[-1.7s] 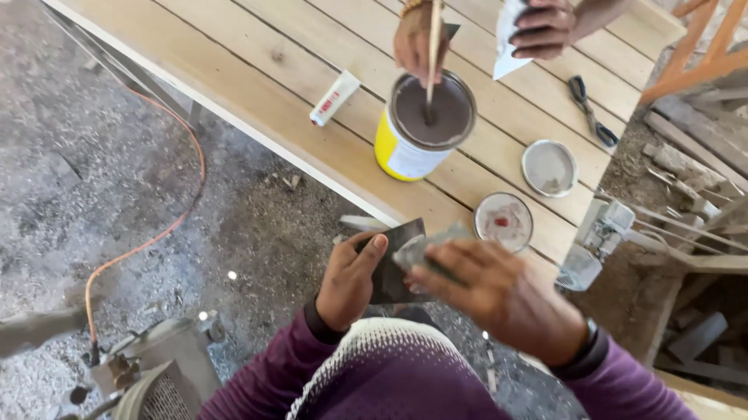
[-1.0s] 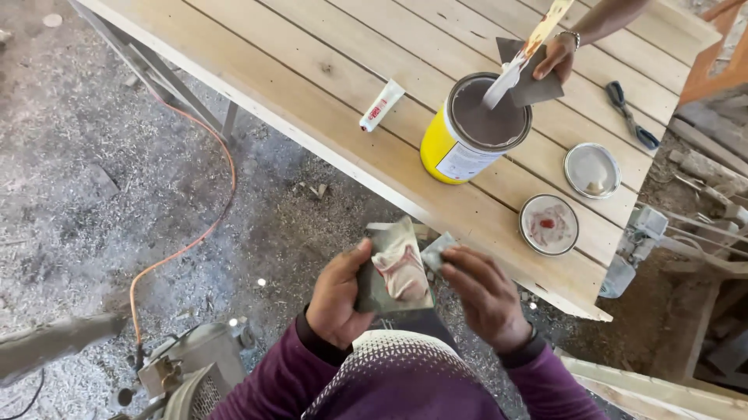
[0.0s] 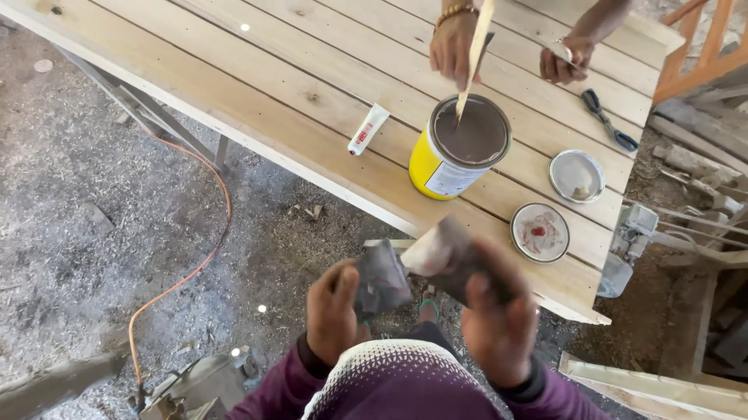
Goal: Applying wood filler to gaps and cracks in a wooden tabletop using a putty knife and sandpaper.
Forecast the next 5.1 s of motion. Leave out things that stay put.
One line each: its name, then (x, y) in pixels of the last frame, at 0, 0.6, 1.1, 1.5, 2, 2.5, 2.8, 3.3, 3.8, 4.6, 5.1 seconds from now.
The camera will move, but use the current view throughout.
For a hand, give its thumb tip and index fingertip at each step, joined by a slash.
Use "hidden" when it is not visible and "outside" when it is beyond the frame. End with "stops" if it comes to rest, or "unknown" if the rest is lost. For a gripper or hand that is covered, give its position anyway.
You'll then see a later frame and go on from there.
square metal putty scraper: (379, 280) (363, 274) (364, 271) (368, 280) (394, 269) (390, 282) (378, 273) (376, 288) (382, 297) (374, 302) (379, 334)
square metal putty scraper: (453, 259) (429, 240) (399, 256) (387, 277) (429, 281) (446, 289) (397, 292) (447, 256) (412, 308) (440, 274) (435, 287)
left hand: (367, 281)/(381, 266) (334, 251)/(362, 249) (345, 256)/(368, 254) (350, 253)/(380, 252) (354, 306)/(368, 263) (399, 324)/(398, 287) (355, 256)/(381, 255) (345, 260)/(377, 255) (366, 274)/(387, 269) (353, 266)/(385, 270) (367, 280)/(389, 294)
right hand: (476, 275)/(470, 243) (448, 265)/(428, 248) (425, 315)/(390, 291) (399, 313)/(387, 304) (447, 257)/(425, 236) (465, 269)/(445, 247) (417, 319)/(414, 311) (452, 285)/(441, 271) (429, 340)/(397, 320) (457, 301)/(453, 288) (450, 266)/(440, 257)

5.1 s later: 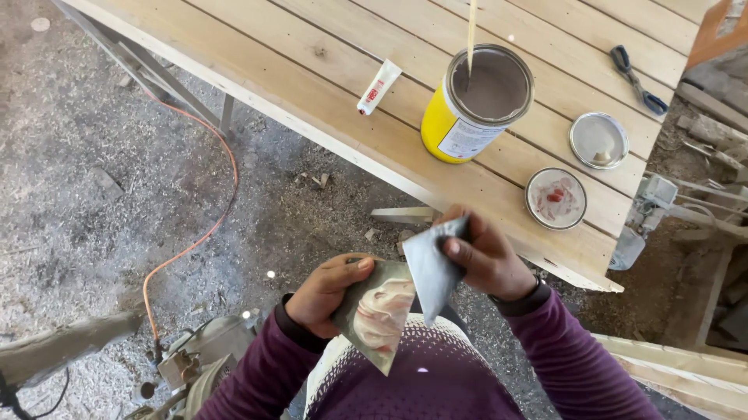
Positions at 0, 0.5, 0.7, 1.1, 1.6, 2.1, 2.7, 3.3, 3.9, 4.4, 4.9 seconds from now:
square metal putty scraper: (378, 313) (375, 259) (419, 259) (391, 258) (373, 262) (380, 267) (394, 248) (398, 260) (376, 267) (382, 261) (384, 258)
square metal putty scraper: (435, 266) (433, 257) (445, 278) (451, 258) (412, 270) (442, 230) (434, 258) (467, 254) (429, 250) (420, 257) (404, 273)
left hand: (366, 259)/(389, 273) (349, 273)/(366, 242) (416, 314)/(419, 278) (391, 299)/(396, 271) (351, 229)/(392, 234) (361, 231)/(395, 235) (343, 275)/(359, 247) (393, 294)/(394, 266) (348, 234)/(388, 236) (363, 239)/(383, 241) (366, 230)/(395, 232)
right hand: (451, 245)/(441, 236) (462, 236)/(440, 221) (443, 250)/(420, 231) (473, 247)/(459, 219) (410, 312)/(406, 299) (464, 231)/(451, 212) (461, 244)/(439, 219) (491, 252)/(480, 220) (434, 282)/(429, 265) (443, 292)/(412, 274) (415, 306)/(405, 295)

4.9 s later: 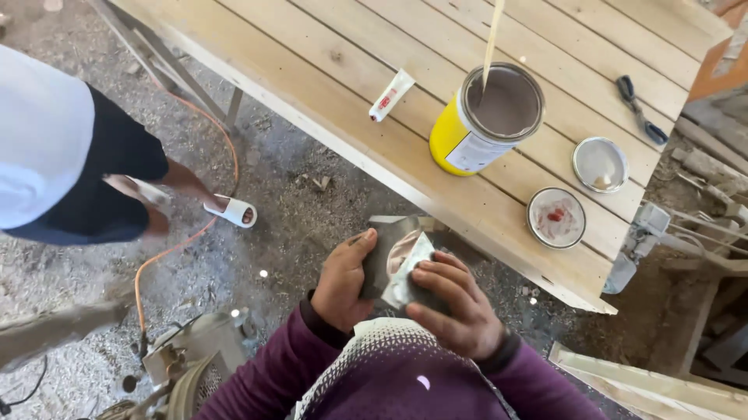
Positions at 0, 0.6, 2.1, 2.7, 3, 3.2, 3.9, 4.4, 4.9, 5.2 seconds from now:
square metal putty scraper: (389, 257) (421, 246) (377, 255) (379, 252) (369, 231) (398, 240) (387, 251) (363, 272) (375, 272) (372, 268)
square metal putty scraper: (410, 273) (444, 260) (425, 233) (399, 263) (453, 230) (433, 250) (467, 237) (419, 243) (424, 258) (400, 270)
left hand: (372, 228)/(401, 231) (403, 280)/(408, 242) (362, 224)/(378, 227) (361, 220)/(386, 223) (345, 215)/(375, 211) (364, 260)/(380, 224) (384, 271)/(389, 252) (338, 235)/(371, 236) (358, 244)/(379, 247) (357, 242)/(382, 245)
right hand: (419, 306)/(411, 294) (450, 243)/(427, 221) (431, 276)/(402, 254) (408, 293)/(397, 283) (467, 248)/(459, 225) (464, 235)/(443, 216) (487, 250)/(488, 215) (421, 274)/(412, 264) (430, 306)/(402, 284) (413, 318)/(392, 297)

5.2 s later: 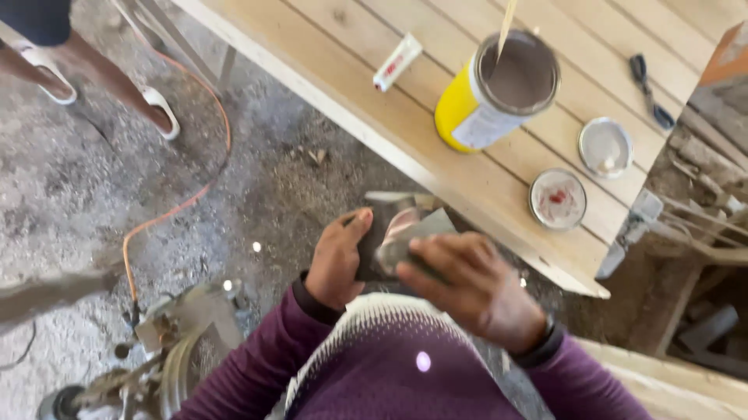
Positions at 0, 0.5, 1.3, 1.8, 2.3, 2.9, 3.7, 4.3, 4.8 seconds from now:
square metal putty scraper: (383, 243) (386, 246) (419, 248) (386, 249) (404, 265) (388, 227) (415, 251) (480, 251) (595, 255)
square metal putty scraper: (417, 243) (439, 232) (479, 252) (415, 268) (461, 237) (455, 251) (478, 272) (561, 271) (640, 310)
left hand: (368, 216)/(394, 220) (366, 212)/(404, 218) (416, 289)/(420, 264) (369, 218)/(401, 221) (383, 221)/(410, 226) (346, 235)/(372, 208) (389, 229)/(394, 244) (468, 214)/(496, 229) (604, 229)/(607, 242)
right hand: (428, 292)/(410, 269) (437, 262)/(440, 250) (506, 243)/(490, 212) (412, 305)/(409, 297) (481, 236)/(472, 204) (483, 244)/(468, 213) (497, 309)/(518, 294) (557, 299)/(570, 281) (610, 345)/(623, 310)

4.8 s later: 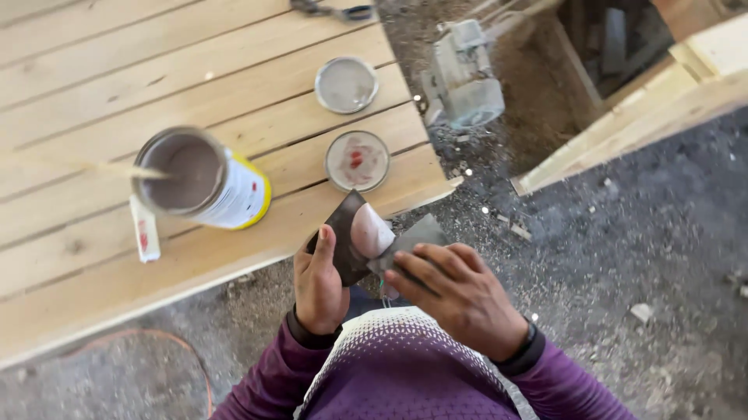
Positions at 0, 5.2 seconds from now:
square metal putty scraper: (409, 249) (458, 211)
right hand: (420, 297)/(390, 272) (453, 219)/(463, 202)

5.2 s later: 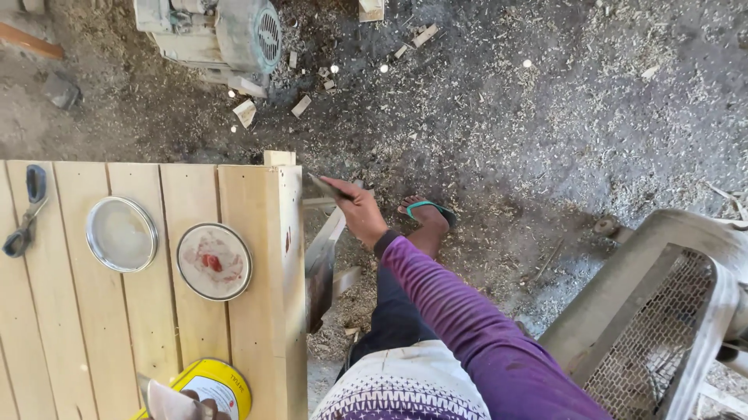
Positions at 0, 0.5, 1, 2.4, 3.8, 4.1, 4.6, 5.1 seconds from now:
square metal putty scraper: hidden hidden (196, 389) (246, 377) (370, 310) (404, 293) (416, 269) (426, 261)
square metal putty scraper: (327, 188) (321, 192) (324, 189) (355, 143) (328, 143) (321, 141) (321, 139) (323, 152)
right hand: (334, 198)/(319, 178) (327, 214)/(311, 184) (329, 176)/(320, 166) (363, 142)/(340, 140) (331, 126)/(321, 145) (331, 127)/(318, 145) (323, 118)/(316, 136) (321, 141)/(324, 155)

